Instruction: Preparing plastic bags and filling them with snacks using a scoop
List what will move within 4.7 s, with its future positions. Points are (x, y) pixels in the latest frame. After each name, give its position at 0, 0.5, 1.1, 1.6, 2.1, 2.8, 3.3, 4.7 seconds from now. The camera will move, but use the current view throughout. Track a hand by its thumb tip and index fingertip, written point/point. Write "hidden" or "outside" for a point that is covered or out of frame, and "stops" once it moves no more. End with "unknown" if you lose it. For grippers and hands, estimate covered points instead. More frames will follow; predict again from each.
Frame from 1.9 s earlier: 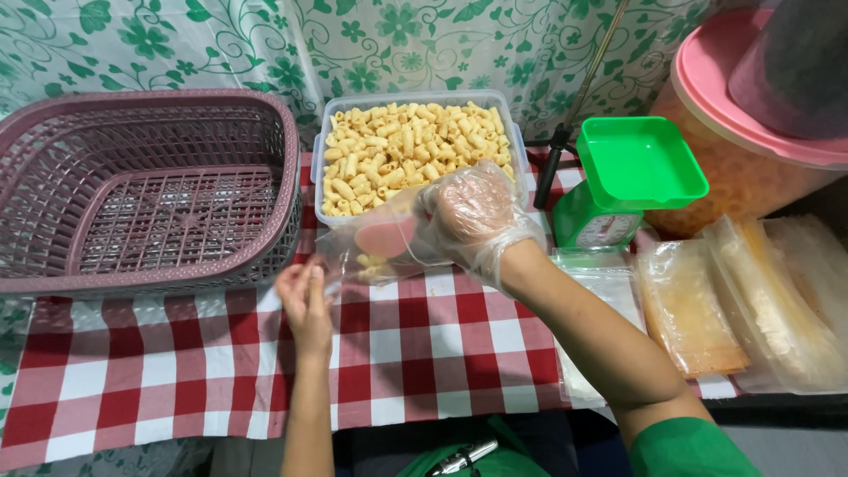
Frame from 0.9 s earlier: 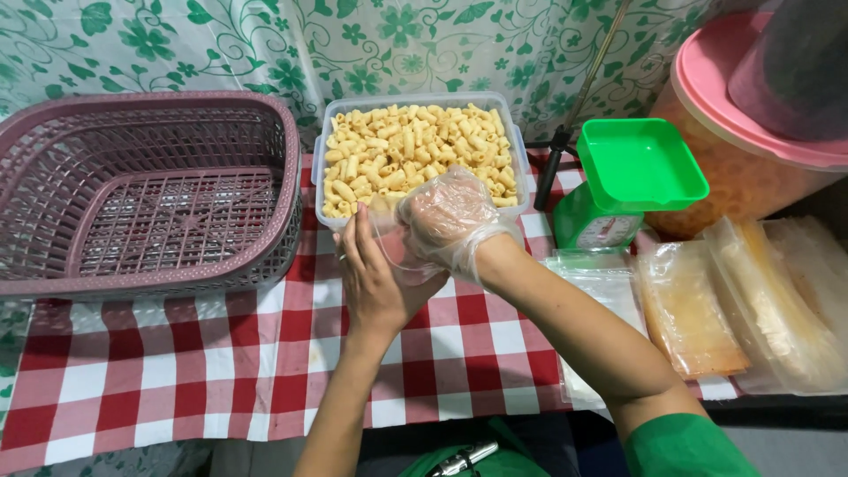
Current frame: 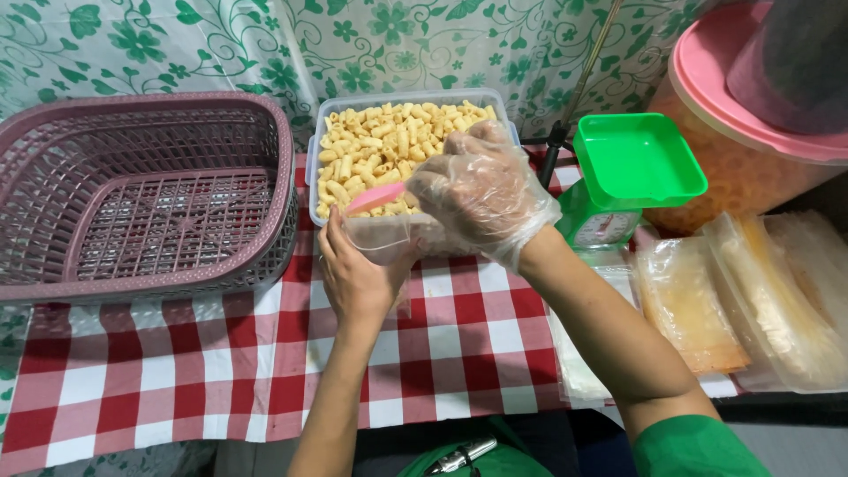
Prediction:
pink plastic scoop: (384, 195) (436, 121) (450, 142) (445, 172) (440, 149) (400, 192) (427, 137) (445, 162)
right hand: (414, 186)/(426, 189) (478, 129)/(482, 128) (495, 146)/(499, 150) (472, 172)/(475, 171) (470, 148)/(472, 151) (431, 196)/(433, 190) (472, 150)/(476, 142) (472, 162)/(476, 163)

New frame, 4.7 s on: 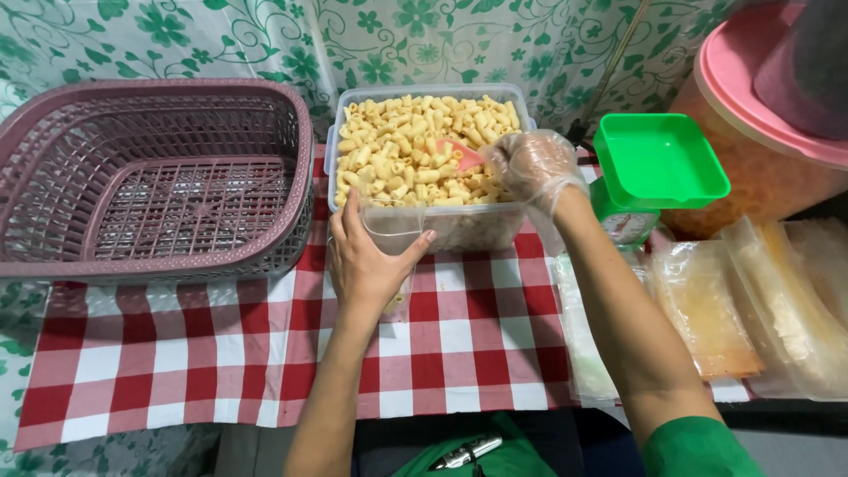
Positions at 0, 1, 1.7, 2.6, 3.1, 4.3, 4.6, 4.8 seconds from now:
pink plastic scoop: (464, 156) (416, 161) (409, 190) (482, 145) (472, 166) (448, 159) (417, 189) (411, 181)
right hand: (492, 157)/(495, 158) (466, 154)/(469, 160) (449, 193)/(454, 178) (519, 147)/(533, 159) (494, 166)/(500, 170) (489, 157)/(481, 157) (453, 176)/(458, 172) (441, 168)/(439, 152)

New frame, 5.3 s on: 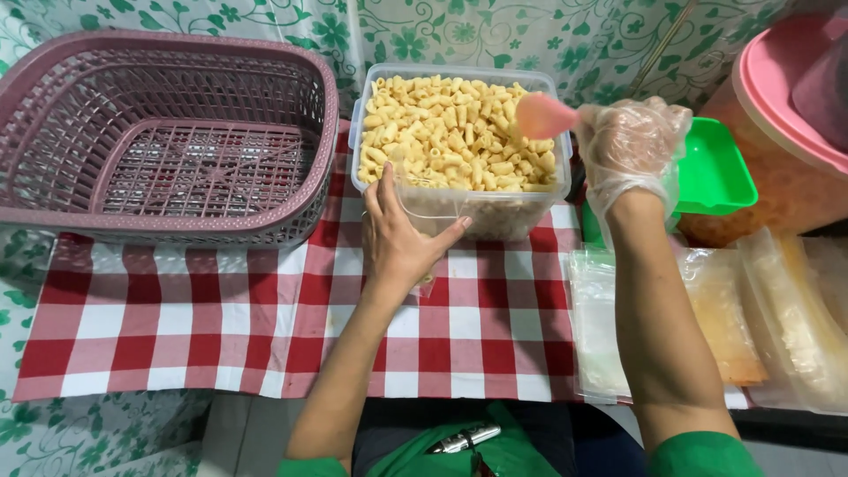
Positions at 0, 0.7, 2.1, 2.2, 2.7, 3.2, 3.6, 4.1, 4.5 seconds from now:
pink plastic scoop: (547, 117) (521, 150) (508, 140) (508, 139) (489, 145) (465, 164) (458, 139) (518, 141) (521, 137)
right hand: (580, 126)/(579, 131) (534, 157)/(547, 160) (545, 146)/(543, 143) (547, 144)/(543, 142) (532, 137)/(531, 136) (498, 153)/(493, 144) (497, 125)/(497, 115) (547, 139)/(547, 134) (546, 142)/(549, 141)

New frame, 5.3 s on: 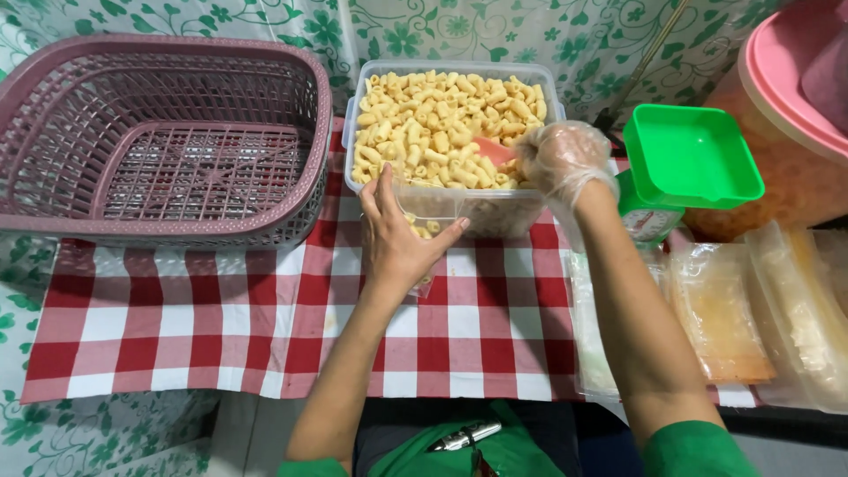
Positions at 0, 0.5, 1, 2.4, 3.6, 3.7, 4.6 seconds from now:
pink plastic scoop: (494, 152) (491, 145) (493, 139) (453, 163) (538, 133) (537, 140) (498, 147)
right hand: (523, 153)/(523, 152) (524, 146)/(519, 145) (532, 139)/(524, 137) (493, 142)/(497, 151) (549, 149)/(564, 151) (549, 156)/(562, 158) (525, 150)/(520, 150)

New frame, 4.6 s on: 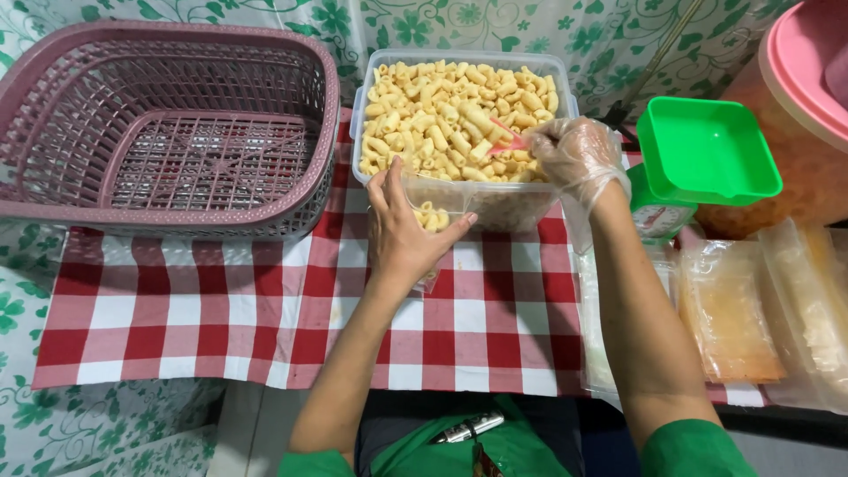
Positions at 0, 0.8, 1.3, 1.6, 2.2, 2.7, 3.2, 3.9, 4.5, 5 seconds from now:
pink plastic scoop: (506, 139) (506, 127) (497, 126) (476, 154) (499, 91) (531, 112) (512, 141) (503, 120) (463, 153) (520, 130)
right hand: (534, 143)/(528, 142) (536, 129)/(533, 133) (539, 121)/(532, 127) (525, 146)/(521, 145) (551, 115)/(544, 107) (555, 127)/(560, 134) (536, 146)/(535, 145) (543, 124)/(540, 120) (518, 147)/(511, 136) (547, 150)/(545, 147)

